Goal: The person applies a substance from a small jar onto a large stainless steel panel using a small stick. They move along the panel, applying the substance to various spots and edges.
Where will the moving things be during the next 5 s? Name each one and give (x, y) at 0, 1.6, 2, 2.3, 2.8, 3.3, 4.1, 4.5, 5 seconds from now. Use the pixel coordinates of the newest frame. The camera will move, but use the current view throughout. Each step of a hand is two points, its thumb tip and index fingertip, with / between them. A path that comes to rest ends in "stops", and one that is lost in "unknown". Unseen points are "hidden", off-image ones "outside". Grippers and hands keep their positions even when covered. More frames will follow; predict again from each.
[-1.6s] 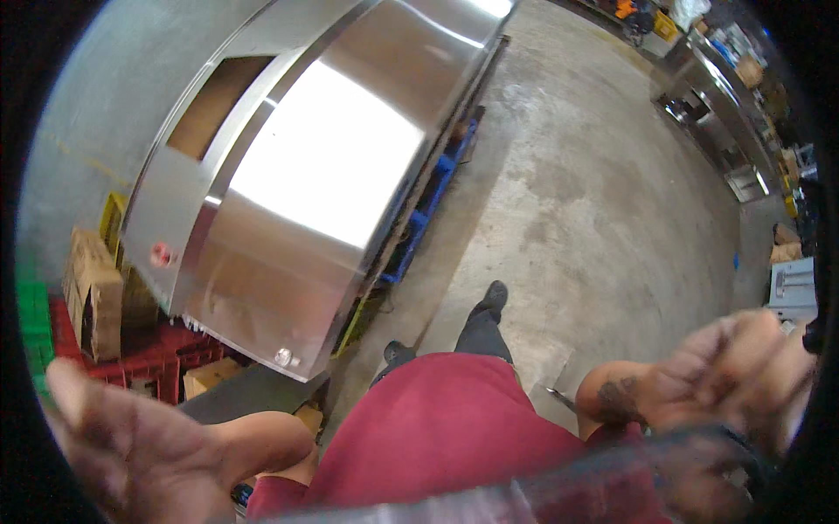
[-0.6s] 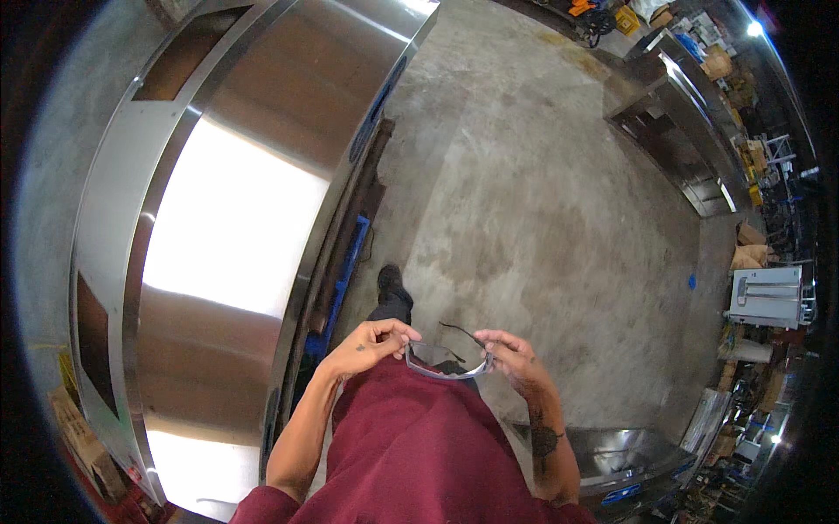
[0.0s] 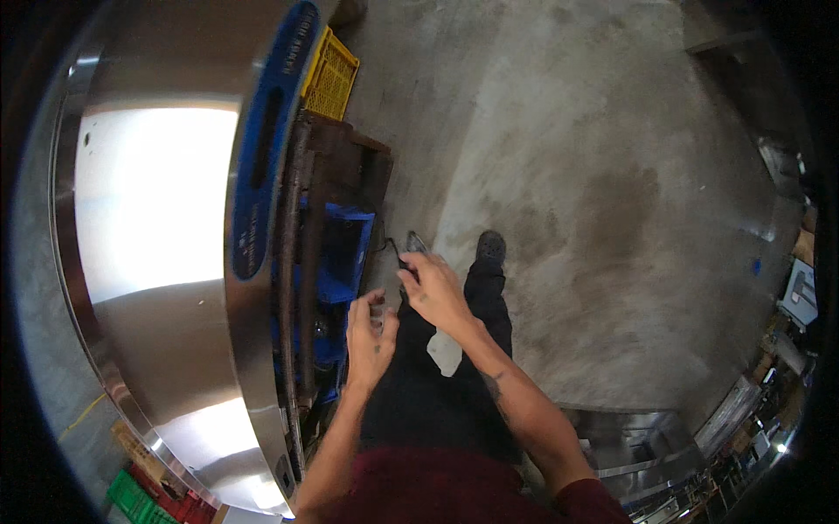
small clear jar with red label: (164, 479) (164, 479) (164, 479) (164, 479) (164, 479) (164, 479) (199, 501) (237, 520) (239, 523)
left hand: (390, 310)/(382, 292) (405, 385)/(395, 380) (397, 383)/(386, 376) (384, 409)/(374, 404) (448, 466)/(446, 464) (407, 496)/(408, 492) (276, 505)/(273, 502) (250, 509)/(234, 507) (248, 515)/(235, 513)
right hand: (403, 267)/(404, 252) (312, 208)/(313, 189) (448, 245)/(458, 228) (564, 327)/(576, 312) (443, 318)/(453, 304) (187, 482)/(173, 472) (206, 490)/(183, 488) (250, 516)/(226, 507) (239, 516)/(232, 511)

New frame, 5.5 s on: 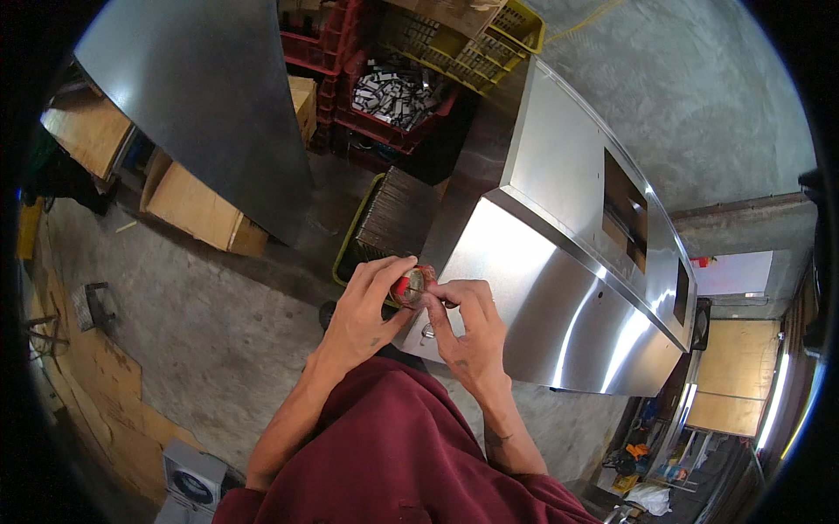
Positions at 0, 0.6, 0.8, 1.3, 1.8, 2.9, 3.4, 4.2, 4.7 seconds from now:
small clear jar with red label: (410, 286) (414, 288) (414, 292) (417, 288) (407, 277) (370, 296) (361, 298) stops
thin yellow applicator stick: (419, 291) (424, 295) (428, 293) (429, 295) (433, 299) (502, 222) (492, 210) stops
left hand: (407, 309)/(411, 259) (412, 312)/(413, 263) (412, 315)/(415, 265) (416, 312)/(413, 262) (411, 304)/(401, 251) (383, 313)/(363, 273) (373, 316)/(353, 276) stops
right hand: (428, 302)/(433, 291) (429, 311)/(434, 295) (442, 301)/(444, 291) (436, 307)/(444, 297) (438, 313)/(447, 305) (504, 233)/(510, 233) (490, 219)/(496, 221) stops

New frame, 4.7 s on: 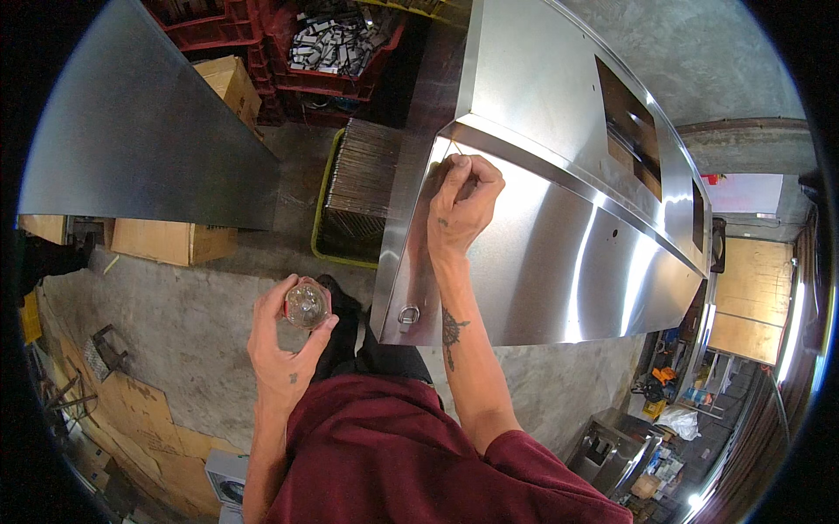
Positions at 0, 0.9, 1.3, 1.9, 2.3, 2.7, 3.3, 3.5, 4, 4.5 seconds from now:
small clear jar with red label: (305, 305) (339, 297) (412, 297) (434, 295) (448, 292) (449, 293) (447, 295) (449, 297) (452, 293) (452, 311)
thin yellow applicator stick: (456, 149) (521, 215) (569, 206) (556, 192) (554, 190) (554, 191) (556, 191) (557, 192) (544, 271) (476, 317)
left hand: (326, 321)/(292, 280) (354, 317)/(324, 270) (423, 317)/(407, 268) (446, 315)/(429, 267) (460, 310)/(443, 265) (459, 309)/(445, 264) (458, 311)/(442, 267) (460, 314)/(444, 269) (460, 312)/(450, 262) (447, 329)/(462, 283)
right hand: (457, 160)/(463, 161) (521, 231)/(527, 231) (568, 214)/(569, 215) (556, 199)/(561, 205) (551, 197)/(559, 204) (552, 197)/(557, 204) (555, 197)/(559, 203) (554, 200)/(560, 205) (546, 283)/(555, 282) (481, 334)/(495, 329)

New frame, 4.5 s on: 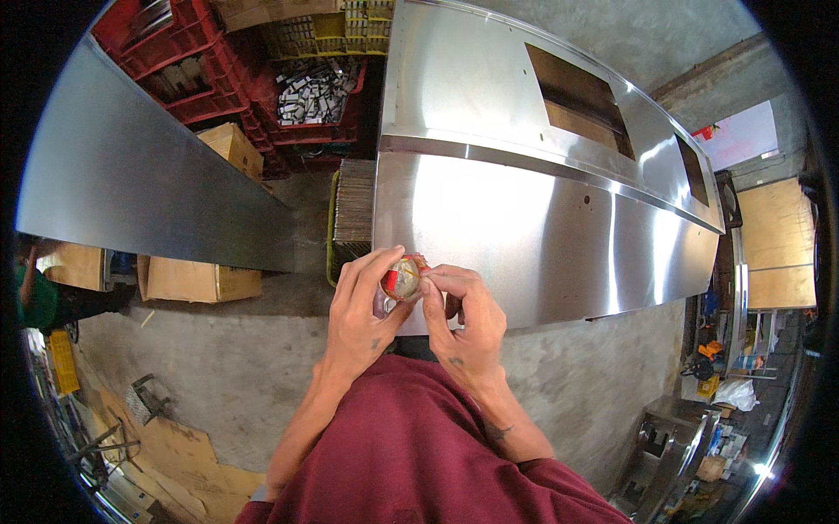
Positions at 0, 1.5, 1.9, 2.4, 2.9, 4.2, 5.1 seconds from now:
small clear jar with red label: (402, 278) (515, 278) (513, 271) (515, 269) hidden (539, 270) (544, 268)
thin yellow applicator stick: (413, 274) (582, 189) (583, 188) (583, 188) (582, 187) (635, 203) (635, 203)
left hand: (409, 298)/(398, 249) (523, 290)/(507, 259) (523, 285)/(505, 254) (525, 282)/(508, 251) unknown
right hand: (423, 289)/(431, 281) (582, 196)/(587, 199) (583, 194)/(588, 198) (583, 194)/(588, 198) (581, 194)/(586, 197) (638, 209)/(638, 212) (636, 207)/(637, 211)

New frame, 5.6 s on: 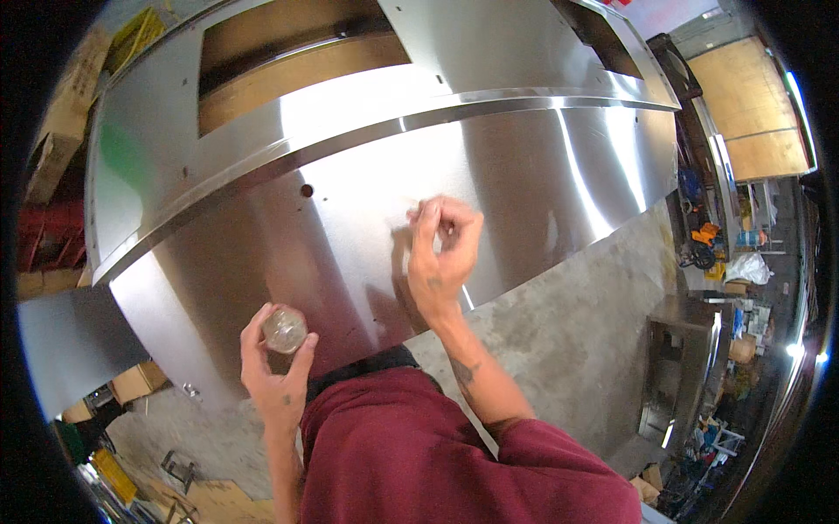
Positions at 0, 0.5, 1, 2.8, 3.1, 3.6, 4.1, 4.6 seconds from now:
small clear jar with red label: (283, 330) (315, 381) (379, 376) (466, 258) (464, 250) (459, 253) stops
thin yellow applicator stick: (414, 206) (316, 395) (395, 397) (538, 110) (536, 105) (537, 103) (592, 108) (600, 102)
left hand: (305, 340)/(266, 307) (333, 391)/(295, 366) (387, 384)/(364, 359) (486, 268)/(449, 237) (484, 261)/(447, 231) (478, 264)/(442, 232) stops
right hand: (420, 213)/(433, 209) (334, 404)/(335, 402) (409, 406)/(421, 407) (540, 115)/(548, 118) (538, 112)/(546, 114) (540, 112)/(548, 113) (597, 115)/(599, 118) (608, 109)/(608, 113)

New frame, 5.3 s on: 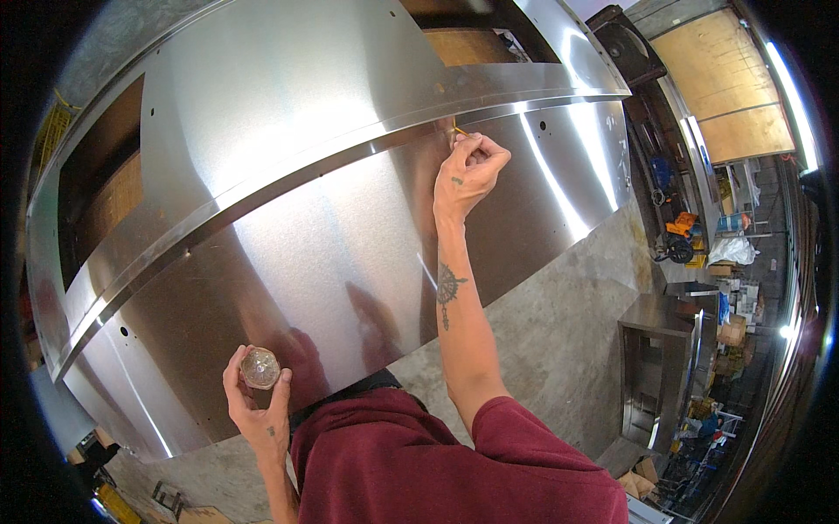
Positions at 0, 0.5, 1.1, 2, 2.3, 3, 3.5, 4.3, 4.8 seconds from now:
small clear jar with red label: (260, 368) (260, 369) (262, 376) (364, 428) (399, 421) (484, 302) (484, 272) (478, 277) (477, 280)
thin yellow applicator stick: (460, 131) (461, 132) (469, 143) (371, 442) (423, 440) (580, 171) (554, 117) stops
left hand: (280, 376)/(240, 349) (280, 377)/(240, 350) (283, 384)/(242, 358) (376, 428)/(353, 421) (406, 424)/(389, 411) (491, 314)/(477, 278) (497, 285)/(472, 250) (494, 289)/(465, 256) (492, 292)/(465, 258)
right hand: (472, 136)/(475, 142) (473, 136)/(475, 141) (478, 148)/(481, 152) (383, 445)/(386, 446) (438, 443)/(446, 447) (585, 180)/(589, 181) (558, 122)/(564, 125) (556, 120)/(560, 124) (554, 120)/(558, 124)

